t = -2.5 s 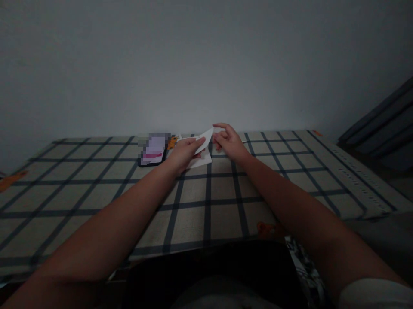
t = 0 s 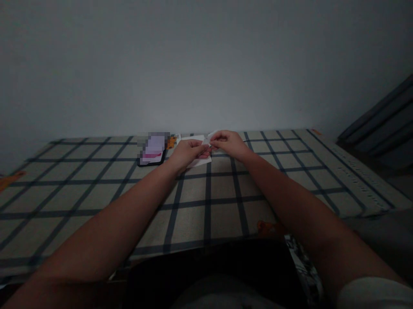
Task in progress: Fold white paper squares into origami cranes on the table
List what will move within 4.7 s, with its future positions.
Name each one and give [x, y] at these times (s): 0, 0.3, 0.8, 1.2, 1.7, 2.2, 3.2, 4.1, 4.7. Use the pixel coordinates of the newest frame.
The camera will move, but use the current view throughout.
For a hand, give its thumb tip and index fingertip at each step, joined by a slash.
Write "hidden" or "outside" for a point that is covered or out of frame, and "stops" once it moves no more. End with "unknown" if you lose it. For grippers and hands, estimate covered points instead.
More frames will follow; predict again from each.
left hand: [211, 146]/[209, 149] [209, 143]/[208, 144] [209, 146]/[210, 146] [208, 148]/[208, 148] [203, 136]/[199, 140] [207, 140]/[203, 142] [205, 138]/[203, 142] [206, 140]/[204, 146] [206, 138]/[205, 143]
right hand: [211, 144]/[211, 141] [211, 136]/[213, 128] [211, 135]/[215, 141] [213, 133]/[216, 140] [209, 142]/[208, 143] [210, 138]/[211, 142] [206, 145]/[211, 149] [209, 141]/[209, 141] [210, 143]/[209, 144]

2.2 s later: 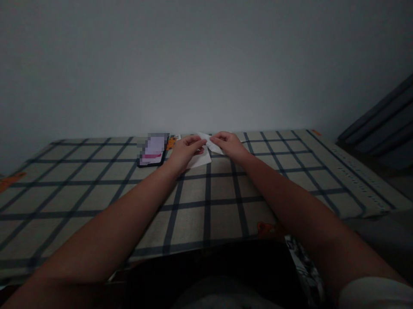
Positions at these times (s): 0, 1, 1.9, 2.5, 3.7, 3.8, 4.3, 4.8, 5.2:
right hand: [210, 139]/[211, 142] [206, 145]/[211, 149] [209, 142]/[208, 142] [210, 144]/[209, 145] [211, 147]/[207, 141] [211, 150]/[208, 147] stops

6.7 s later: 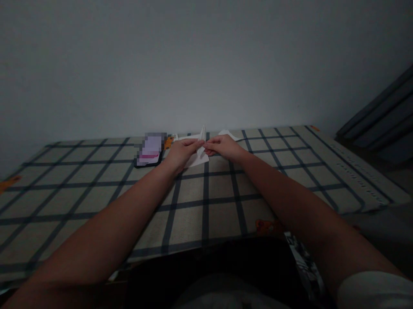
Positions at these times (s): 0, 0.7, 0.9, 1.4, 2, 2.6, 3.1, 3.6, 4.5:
right hand: [203, 146]/[203, 149] [204, 142]/[208, 147] [204, 141]/[207, 144] stops

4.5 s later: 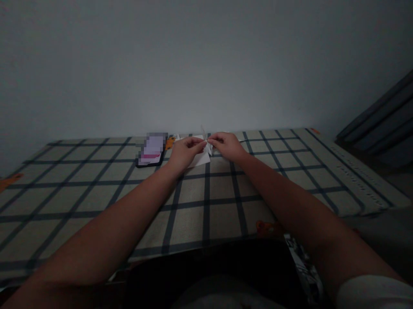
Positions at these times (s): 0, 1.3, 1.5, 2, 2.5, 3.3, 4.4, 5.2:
right hand: [208, 141]/[207, 143] [206, 141]/[206, 142] [206, 142]/[206, 140] [206, 145]/[201, 145] [213, 132]/[208, 131] [206, 140]/[207, 140] [209, 143]/[206, 142] [206, 144]/[206, 136]

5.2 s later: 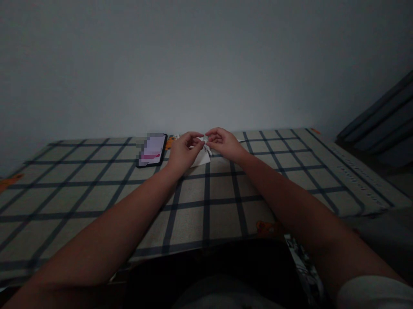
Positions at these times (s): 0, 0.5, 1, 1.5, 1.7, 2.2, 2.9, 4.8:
right hand: [206, 144]/[206, 136] [209, 142]/[210, 134] [208, 145]/[211, 140] [207, 142]/[206, 140] [208, 143]/[206, 143] [208, 142]/[204, 143] [207, 144]/[206, 145] [205, 144]/[206, 148]

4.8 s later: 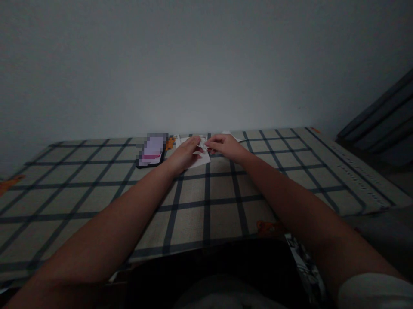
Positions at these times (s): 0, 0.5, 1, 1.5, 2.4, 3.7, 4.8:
left hand: [201, 137]/[204, 142] [210, 146]/[207, 141] [199, 135]/[199, 140] [195, 135]/[196, 140] [200, 140]/[198, 139] [192, 138]/[190, 134] [203, 143]/[203, 141]
right hand: [205, 144]/[206, 148] [207, 141]/[208, 147] [213, 137]/[213, 139] [212, 136]/[213, 140] [210, 136]/[210, 136] [205, 149]/[204, 144] [208, 138]/[210, 140]

